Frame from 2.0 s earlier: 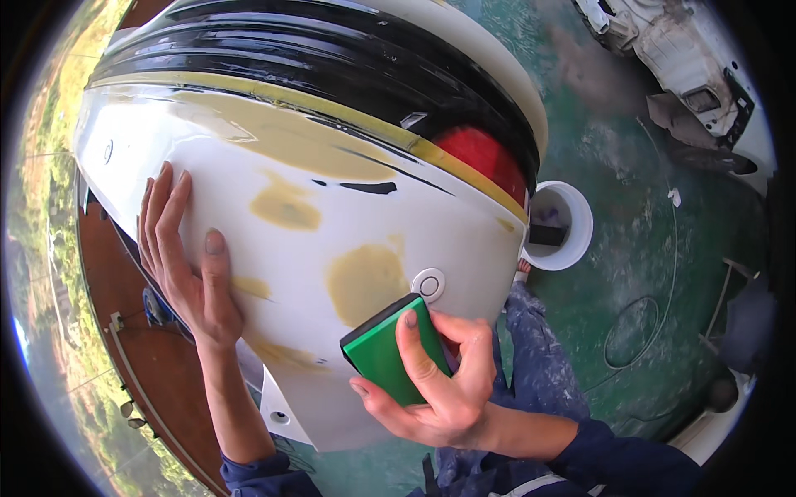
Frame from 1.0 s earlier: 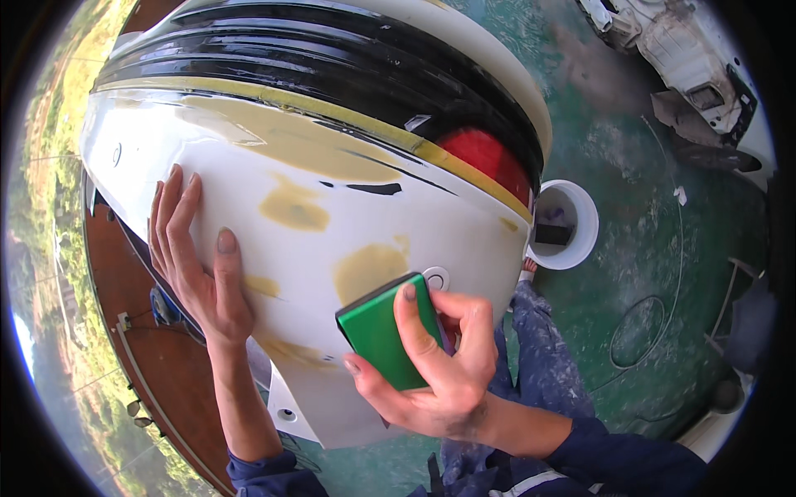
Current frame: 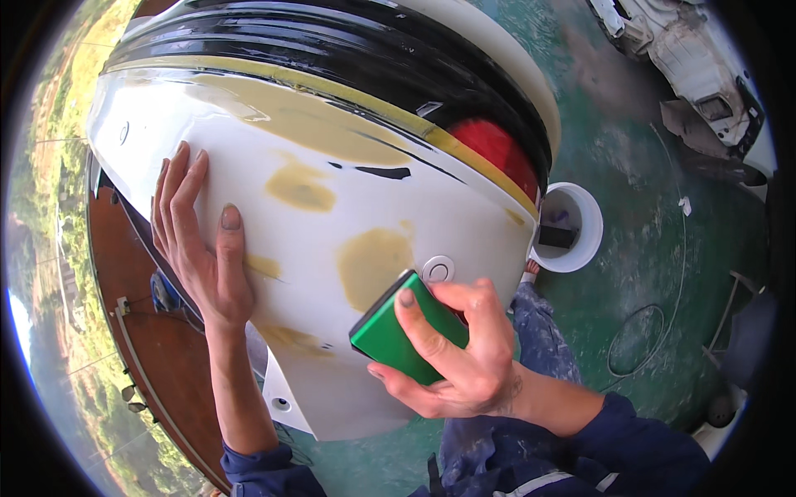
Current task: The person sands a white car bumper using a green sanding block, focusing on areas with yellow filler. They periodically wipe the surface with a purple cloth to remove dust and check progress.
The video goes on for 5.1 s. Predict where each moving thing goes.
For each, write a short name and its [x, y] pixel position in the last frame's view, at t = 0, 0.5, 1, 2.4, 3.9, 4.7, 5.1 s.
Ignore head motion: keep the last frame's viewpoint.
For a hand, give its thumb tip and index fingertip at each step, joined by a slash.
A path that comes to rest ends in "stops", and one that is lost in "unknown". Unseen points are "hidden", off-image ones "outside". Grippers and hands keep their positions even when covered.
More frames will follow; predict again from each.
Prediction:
green sanding block with purple sandpaper: [408, 329] [394, 317] [398, 316] [279, 82] [507, 227] [426, 113] [457, 125]
left hand: [227, 212]/[199, 156] [237, 212]/[207, 160] [243, 211]/[213, 158] [248, 207]/[217, 153] [425, 209]/[339, 133] [239, 154]/[216, 124] [235, 147]/[214, 116]
right hand: [388, 363]/[398, 297] [380, 346]/[376, 281] [389, 344]/[374, 279] [292, 107]/[227, 69] [493, 185]/[450, 77] [419, 136]/[362, 85] [439, 144]/[400, 82]

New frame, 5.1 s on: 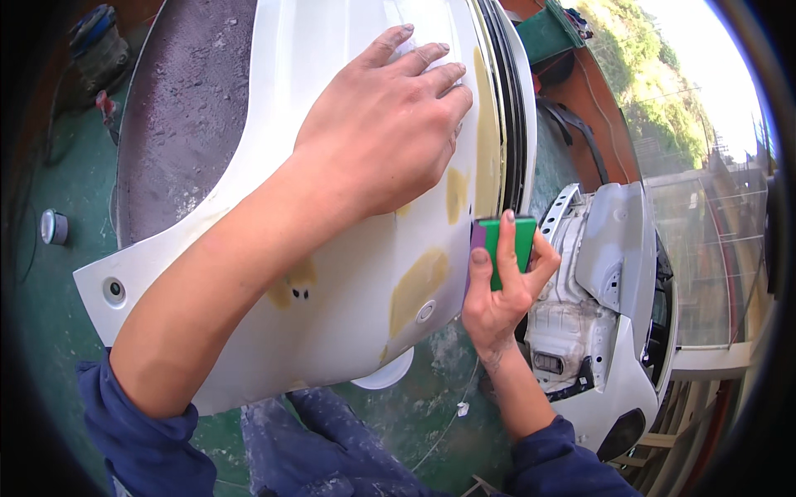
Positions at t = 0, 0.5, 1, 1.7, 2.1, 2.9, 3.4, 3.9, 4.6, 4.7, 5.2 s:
green sanding block with purple sandpaper: [501, 255] [486, 270] [501, 251] [499, 222] [490, 265] [497, 219] [498, 92] [490, 164] [499, 80] [487, 142] [504, 194]
left hand: [442, 118]/[453, 86] [422, 122]/[435, 89] [436, 121]/[449, 90] [422, 122]/[439, 89] [425, 125]/[442, 91] [426, 125]/[443, 94] [430, 120]/[448, 81] [420, 132]/[435, 89] [436, 130]/[448, 87] [417, 131]/[430, 87] [434, 134]/[444, 89]
right hand: [479, 251]/[505, 215] [465, 269]/[487, 234] [475, 250]/[502, 214] [467, 217]/[499, 178] [466, 254]/[496, 217] [469, 217]/[495, 179] [476, 75]/[496, 53] [459, 157]/[487, 116] [475, 77]/[500, 50] [459, 130]/[485, 95] [475, 179]/[500, 137]

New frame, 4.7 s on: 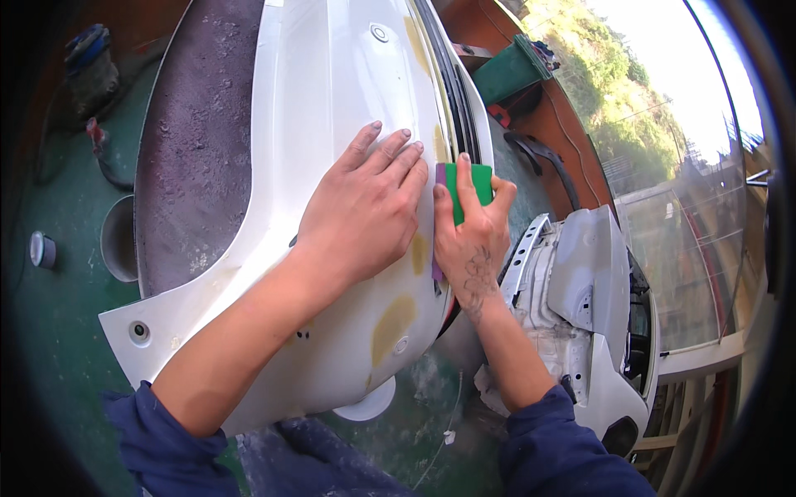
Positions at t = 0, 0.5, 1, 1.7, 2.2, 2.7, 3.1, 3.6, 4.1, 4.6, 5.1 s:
green sanding block with purple sandpaper: [463, 201] [477, 245] [470, 161] [476, 244] [466, 170] [462, 239] [469, 287] [473, 256] [459, 247] [531, 229] [503, 389]
left hand: [404, 197]/[415, 158] [418, 200]/[427, 160] [415, 193]/[427, 157] [415, 195]/[425, 159] [404, 188]/[420, 152] [397, 193]/[411, 157] [409, 198]/[422, 161] [411, 193]/[425, 156] [398, 199]/[412, 159] [414, 183]/[428, 139] [435, 321]/[434, 264]
right hand: [439, 192]/[462, 160] [453, 233]/[473, 197] [451, 145]/[470, 123] [450, 240]/[474, 206] [446, 159]/[467, 135] [436, 234]/[459, 197] [442, 284]/[463, 252] [447, 254]/[469, 219] [433, 245]/[456, 209] [528, 200]/[555, 178] [515, 369]/[516, 349]

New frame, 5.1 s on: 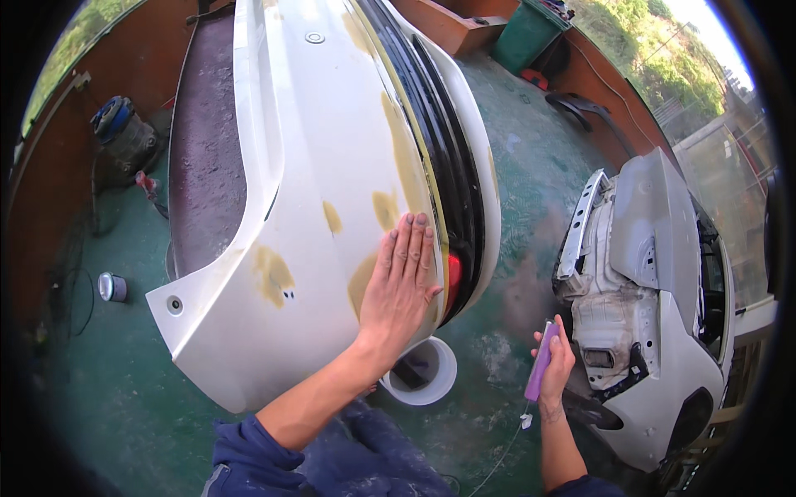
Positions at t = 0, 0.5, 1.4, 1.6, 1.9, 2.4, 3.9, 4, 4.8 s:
green sanding block with purple sandpaper: [542, 360] [449, 239] [442, 193] [449, 174] [450, 159] [442, 198] [411, 394] [407, 394] [499, 414]
left hand: [440, 286]/[424, 227] [426, 329]/[428, 284] [424, 335]/[433, 298] [425, 335]/[434, 298] [427, 333]/[436, 296] [423, 331]/[430, 294] [379, 344]/[374, 297] [374, 342]/[366, 292] [444, 370]/[449, 373]
right hand: [553, 336]/[555, 314] [433, 249]/[445, 203] [425, 197]/[428, 152] [427, 175]/[437, 133] [432, 163]/[442, 119] [425, 198]/[429, 156] [413, 375]/[418, 373] [406, 376]/[412, 372] [488, 420]/[478, 394]

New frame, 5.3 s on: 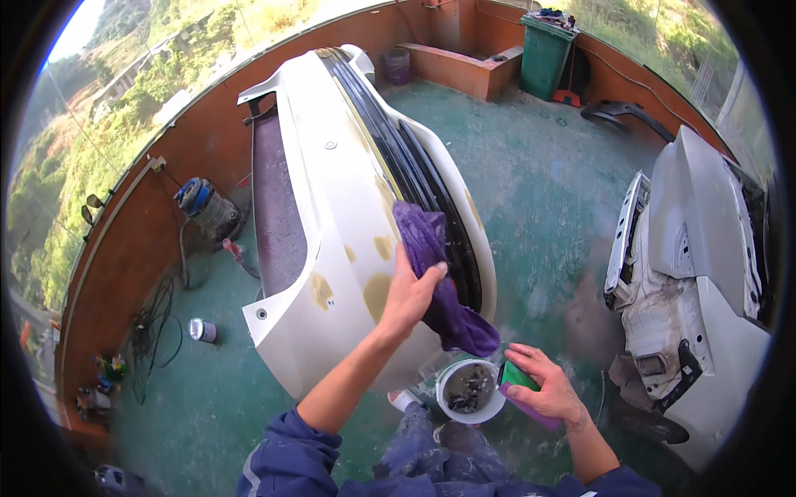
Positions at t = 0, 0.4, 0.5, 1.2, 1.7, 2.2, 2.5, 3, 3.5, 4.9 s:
green sanding block with purple sandpaper: [525, 391] [485, 357] [461, 318] [414, 218] [410, 210] [418, 222] [423, 222] [417, 188] [425, 239] [414, 194]
purple cloth: [435, 276] [367, 190] [366, 181] [393, 144] [400, 138] [411, 135] [416, 134] [417, 130] [409, 125] [391, 112]
left hand: [440, 264]/[422, 240] [371, 173]/[356, 144] [369, 158]/[351, 127] [379, 163]/[370, 139] [380, 156]/[369, 120] [380, 155]/[366, 119] [380, 155]/[366, 122] [377, 155]/[363, 126] [379, 146]/[366, 120] [362, 141]/[358, 123]
right hand: [507, 392]/[507, 354] [472, 344]/[485, 320] [448, 311]/[466, 281] [402, 231]/[412, 199] [396, 215]/[407, 186] [401, 217]/[408, 186] [404, 213]/[414, 183] [399, 197]/[407, 168] [408, 233]/[413, 203] [391, 183]/[403, 161]

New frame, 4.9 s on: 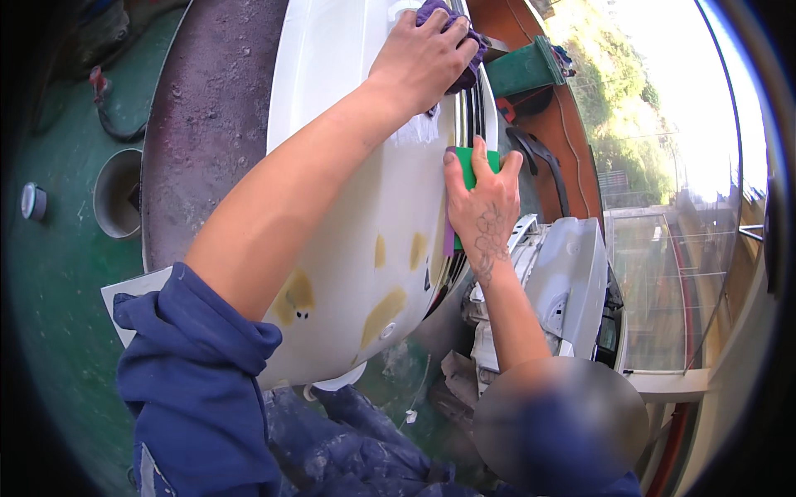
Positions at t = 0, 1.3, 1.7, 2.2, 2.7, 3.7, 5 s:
green sanding block with purple sandpaper: [471, 186] [474, 124] [468, 140] [483, 159] [480, 115] [486, 150] [484, 171]
purple cloth: [453, 43] [448, 35] [440, 25] [442, 22] [445, 28] [454, 28] [447, 26]
right hand: [452, 152]/[480, 136] [455, 101]/[489, 87] [451, 115]/[489, 95] [456, 136]/[485, 118] [458, 94]/[492, 77] [456, 133]/[487, 109] [458, 142]/[485, 124]

